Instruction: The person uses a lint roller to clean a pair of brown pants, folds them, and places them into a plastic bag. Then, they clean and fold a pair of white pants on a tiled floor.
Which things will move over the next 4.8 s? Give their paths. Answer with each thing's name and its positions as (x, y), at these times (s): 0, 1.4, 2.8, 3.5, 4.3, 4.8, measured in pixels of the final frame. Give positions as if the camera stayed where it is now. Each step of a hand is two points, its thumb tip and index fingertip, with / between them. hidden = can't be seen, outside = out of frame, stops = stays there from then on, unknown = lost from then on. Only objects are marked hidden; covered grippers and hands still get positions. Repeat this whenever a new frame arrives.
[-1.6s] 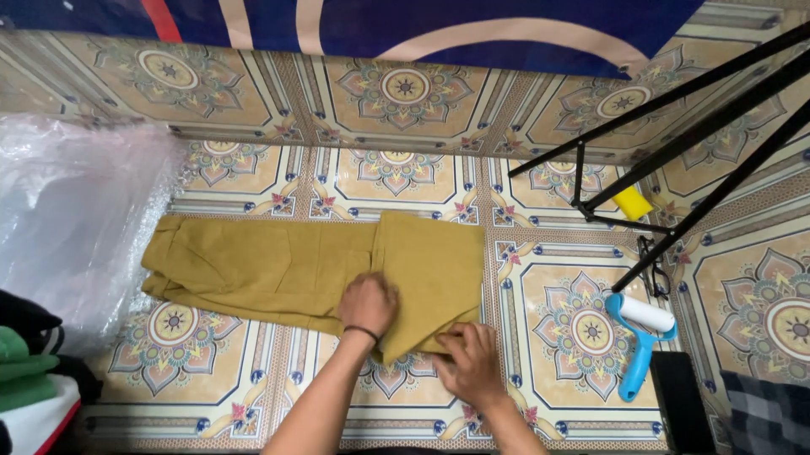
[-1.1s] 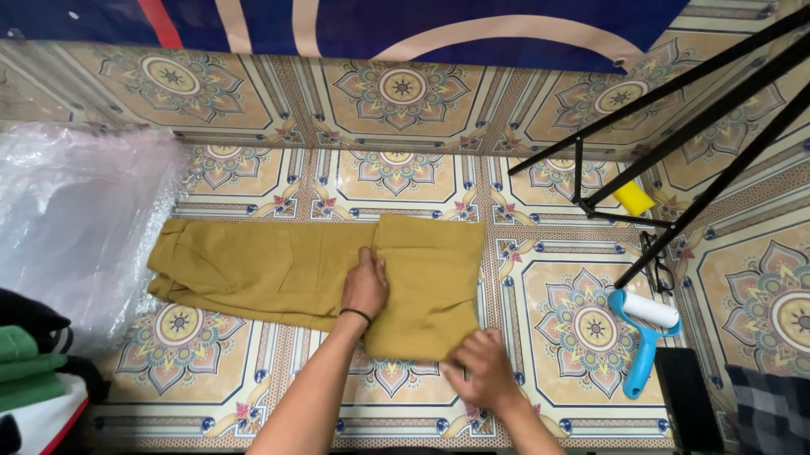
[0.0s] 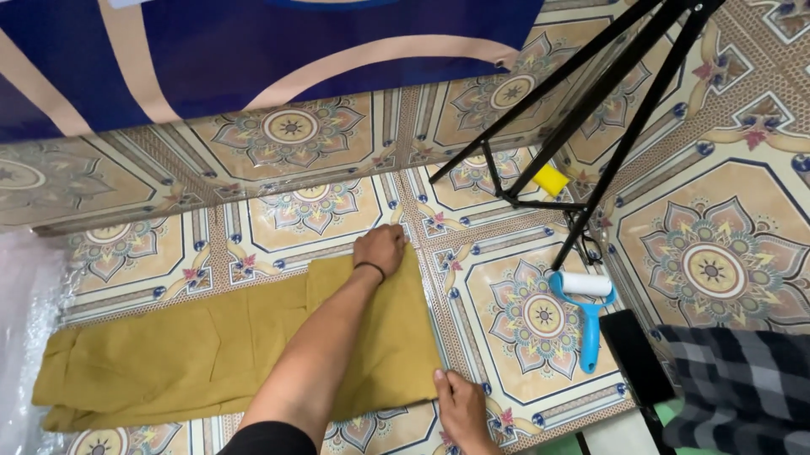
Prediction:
mustard-brown pants: (247, 350) (243, 346) (314, 337) (308, 340) (298, 334) (301, 327)
blue lint roller: (589, 307) (589, 307) (589, 307) (462, 314) (371, 265) (384, 331)
left hand: (403, 236)/(400, 245) (318, 269)/(313, 268) (527, 364)/(519, 336) (430, 355)/(402, 313) (366, 346)/(361, 323) (360, 344)/(344, 315)
right hand: (439, 374)/(442, 399) (364, 346)/(363, 316) (559, 352)/(575, 327) (468, 348)/(466, 316) (386, 301)/(380, 269) (381, 370)/(391, 335)

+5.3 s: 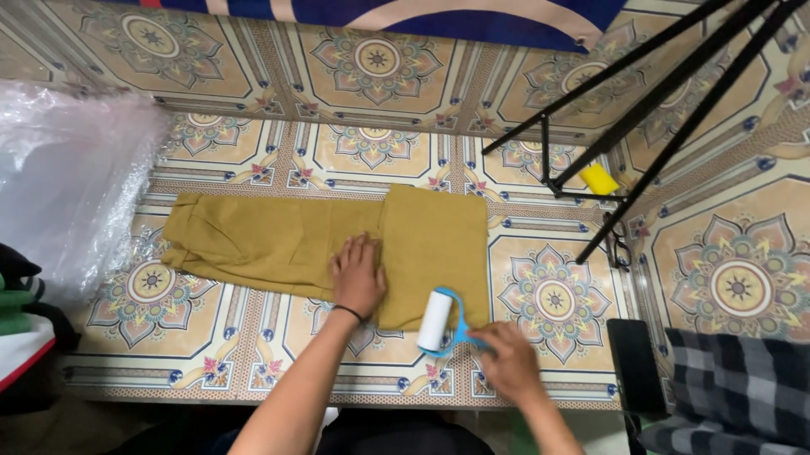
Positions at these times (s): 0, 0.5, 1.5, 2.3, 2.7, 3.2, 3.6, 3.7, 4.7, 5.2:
mustard-brown pants: (329, 246) (339, 247) (301, 246) (311, 251) (365, 267) (335, 258) (351, 255) (350, 255) (353, 222) (348, 224)
blue lint roller: (453, 329) (540, 308) (556, 301) (556, 301) (556, 301) (556, 301) (556, 301) (556, 301) (441, 243) (423, 171)
left hand: (379, 268)/(377, 242) (430, 287)/(421, 259) (336, 226)/(340, 212) (349, 246)/(339, 218) (388, 197)/(385, 204) (390, 216)/(383, 205) (426, 329)/(408, 274) (422, 328)/(407, 273) (392, 267)/(379, 233) (393, 268)/(378, 234)
right hand: (475, 349)/(469, 334) (557, 340)/(555, 317) (314, 275)/(327, 237) (353, 270)/(374, 246) (393, 261)/(411, 236) (392, 249)/(410, 219) (417, 247)/(423, 226) (429, 258)/(431, 238) (442, 285)/(451, 248) (425, 192)/(430, 173)

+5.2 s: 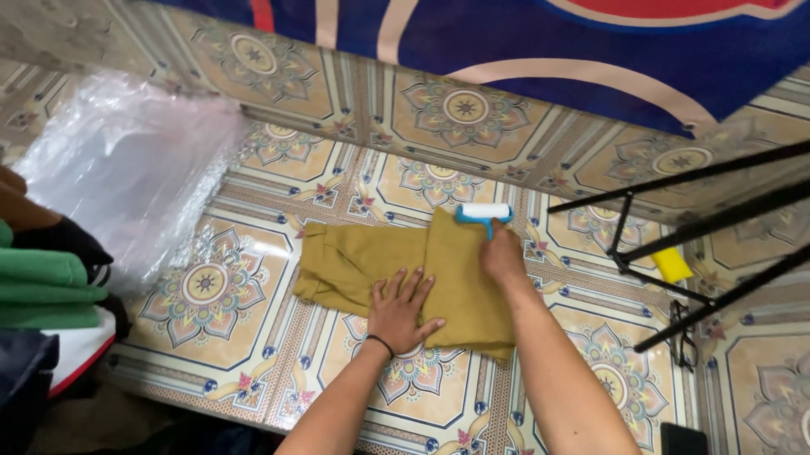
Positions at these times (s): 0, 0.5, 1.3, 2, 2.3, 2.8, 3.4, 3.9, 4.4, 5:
mustard-brown pants: (405, 265) (407, 271) (424, 273) (419, 275) (417, 272) (342, 249) (395, 263) (452, 274) stops
blue lint roller: (486, 220) (451, 233) (467, 361) (589, 353) stops
left hand: (444, 321)/(433, 280) (434, 315)/(427, 278) (429, 294)/(428, 277) (453, 310)/(448, 286) (456, 302)/(442, 283) (337, 240)/(316, 234) (399, 294)/(395, 308) (481, 316)/(482, 321) (456, 294)/(447, 260) (461, 285)/(443, 255)
right hand: (484, 243)/(492, 223) (448, 260)/(459, 237) (473, 400)/(475, 373) (556, 365)/(582, 350) (493, 293)/(500, 292) (334, 330)/(339, 287) (436, 298)/(450, 283) (496, 286)/(499, 278) (463, 278)/(486, 253) (480, 266)/(501, 248)

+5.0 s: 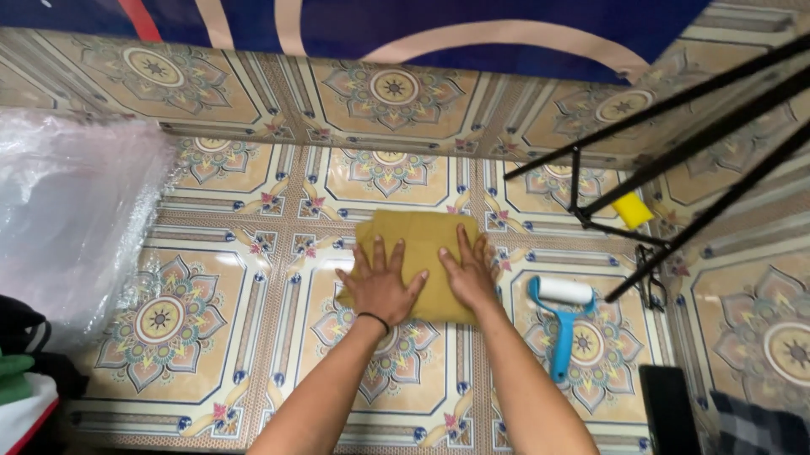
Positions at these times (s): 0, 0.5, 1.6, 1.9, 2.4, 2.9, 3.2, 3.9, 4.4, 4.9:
mustard-brown pants: (418, 259) (425, 258) (415, 253) (414, 254) (420, 258) (432, 258) (429, 256) (425, 258) (423, 259) (429, 228)
blue lint roller: (563, 315) (564, 313) (481, 273) (490, 307) (427, 229) (385, 223) (377, 301) (571, 324) (582, 309) (582, 309)
left hand: (423, 272)/(402, 244) (454, 316)/(452, 276) (452, 308)/(443, 279) (441, 308)/(429, 272) (379, 281)/(365, 276) (341, 267)/(371, 274) (319, 261)/(364, 266) (386, 279)/(359, 260) (394, 250)/(377, 243) (399, 240)/(393, 209)
right hand: (439, 249)/(460, 226) (550, 343)/(575, 325) (472, 314)/(487, 290) (488, 353)/(505, 324) (435, 264)/(437, 236) (380, 265)/(392, 232) (384, 351)/(393, 317) (560, 355)/(575, 342) (467, 238)/(494, 228) (458, 238)/(466, 210)

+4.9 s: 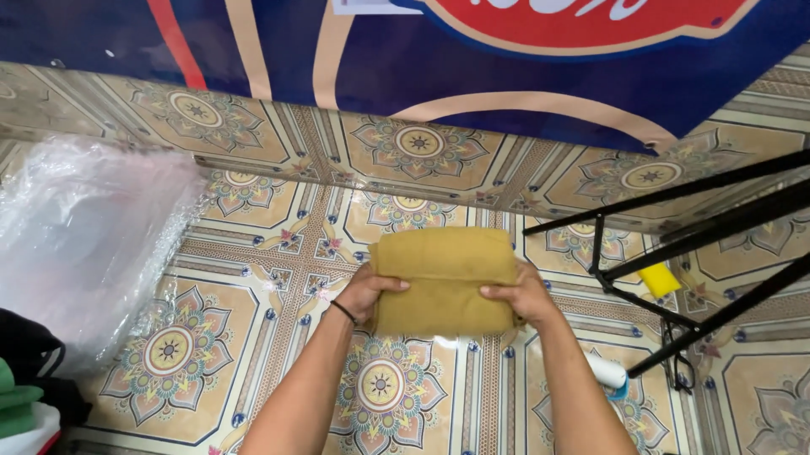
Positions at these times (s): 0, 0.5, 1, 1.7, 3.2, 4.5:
mustard-brown pants: (443, 281) (442, 317) (457, 331) (434, 303) (435, 291) (546, 319)
blue lint roller: (609, 380) (609, 380) (597, 395) (462, 271) (378, 266) (438, 288)
left hand: (411, 291)/(407, 257) (377, 350)/(398, 315) (471, 347)/(472, 300) (422, 335)/(414, 300) (372, 322)/(370, 311) (430, 376)/(431, 368)
right hand: (472, 295)/(481, 264) (503, 359)/(491, 315) (579, 420)/(597, 410) (464, 303)/(471, 277) (414, 298)/(405, 263) (462, 316)/(468, 292)

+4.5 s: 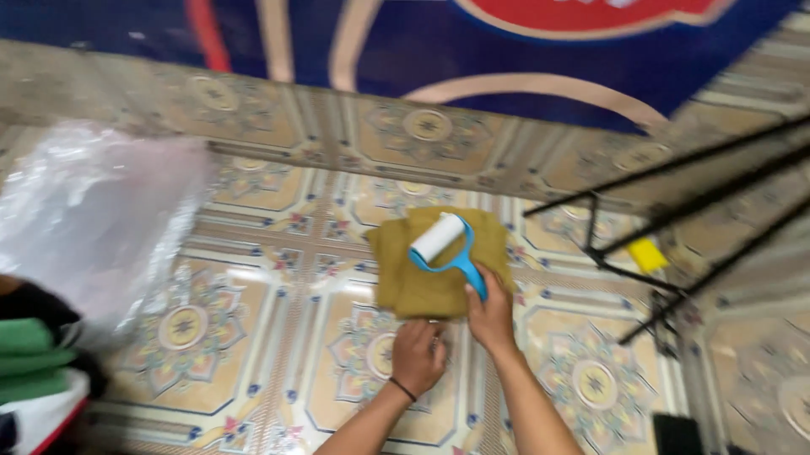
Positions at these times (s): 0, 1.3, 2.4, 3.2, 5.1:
clear plastic bag: hidden hidden (319, 282) (335, 287) (386, 346)
left hand: (440, 341)/(441, 333) (329, 293)/(323, 283) (369, 276)/(337, 270) (376, 318)/(378, 306) (431, 317)/(406, 299)
right hand: (470, 284)/(475, 262) (420, 311)/(414, 307) (389, 252)/(395, 234) (426, 215)/(391, 248) unknown

